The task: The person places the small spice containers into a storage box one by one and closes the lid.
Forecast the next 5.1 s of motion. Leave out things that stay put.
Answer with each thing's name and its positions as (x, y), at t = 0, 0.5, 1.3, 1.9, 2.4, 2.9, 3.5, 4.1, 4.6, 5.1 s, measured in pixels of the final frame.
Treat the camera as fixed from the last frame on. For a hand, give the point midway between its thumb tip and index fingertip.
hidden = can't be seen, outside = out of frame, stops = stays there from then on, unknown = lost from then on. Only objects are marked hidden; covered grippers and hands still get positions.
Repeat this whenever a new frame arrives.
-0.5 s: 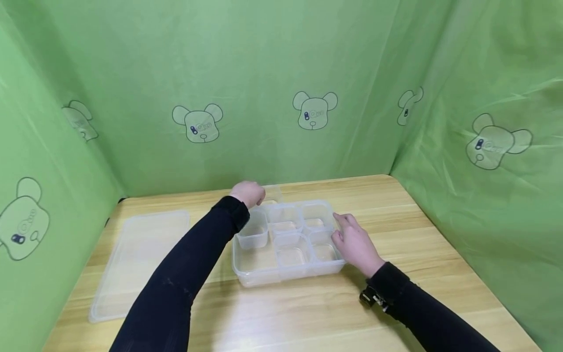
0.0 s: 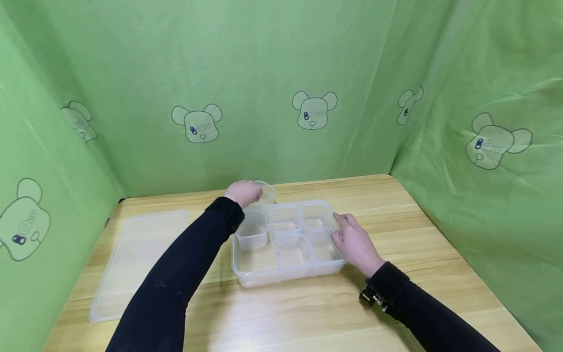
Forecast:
small clear plastic container: (261, 197) (252, 198) (241, 190) (247, 192) (245, 209) (247, 225) (251, 246) (252, 254) stops
left hand: (266, 195) (260, 194) (255, 187) (263, 191) (265, 211) (268, 228) (272, 244) (274, 254) (275, 257) (277, 263)

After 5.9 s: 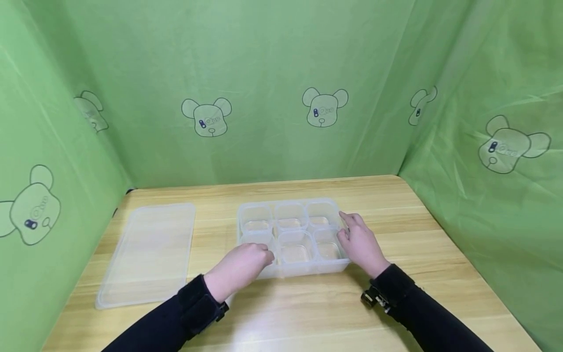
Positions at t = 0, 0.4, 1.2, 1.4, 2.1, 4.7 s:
left hand: (281, 262) (278, 261) (260, 241) (246, 236) (179, 236) unknown

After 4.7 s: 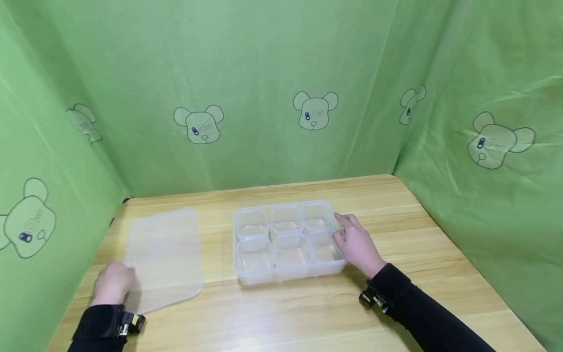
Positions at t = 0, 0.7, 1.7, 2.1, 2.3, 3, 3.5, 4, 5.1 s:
translucent rectangular storage box lid: hidden (176, 254) (189, 248) (186, 238) (186, 233) (212, 205) (244, 198) (266, 218) (270, 234)

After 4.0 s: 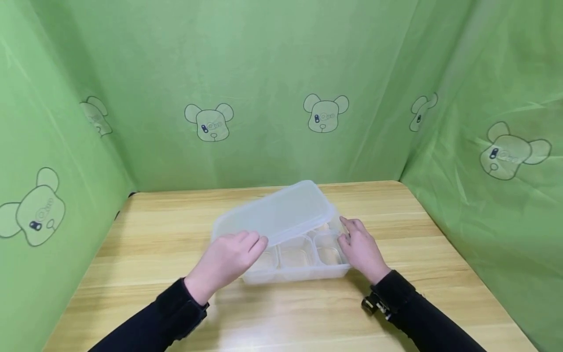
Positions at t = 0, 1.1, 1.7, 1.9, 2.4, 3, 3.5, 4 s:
translucent rectangular storage box lid: (275, 218) (277, 235) stops
left hand: (270, 238) (286, 266) (286, 271) (280, 268) (263, 248) (244, 232) (237, 236) (238, 237)

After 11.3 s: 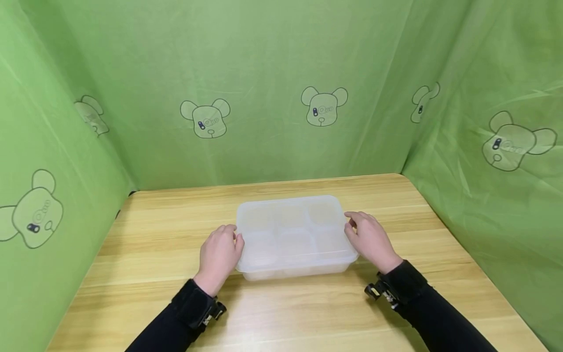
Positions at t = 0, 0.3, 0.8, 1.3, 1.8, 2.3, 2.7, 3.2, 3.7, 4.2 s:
left hand: (252, 231) (252, 230) (252, 230) (252, 231) (252, 230) (252, 227) (253, 225) (253, 222) stops

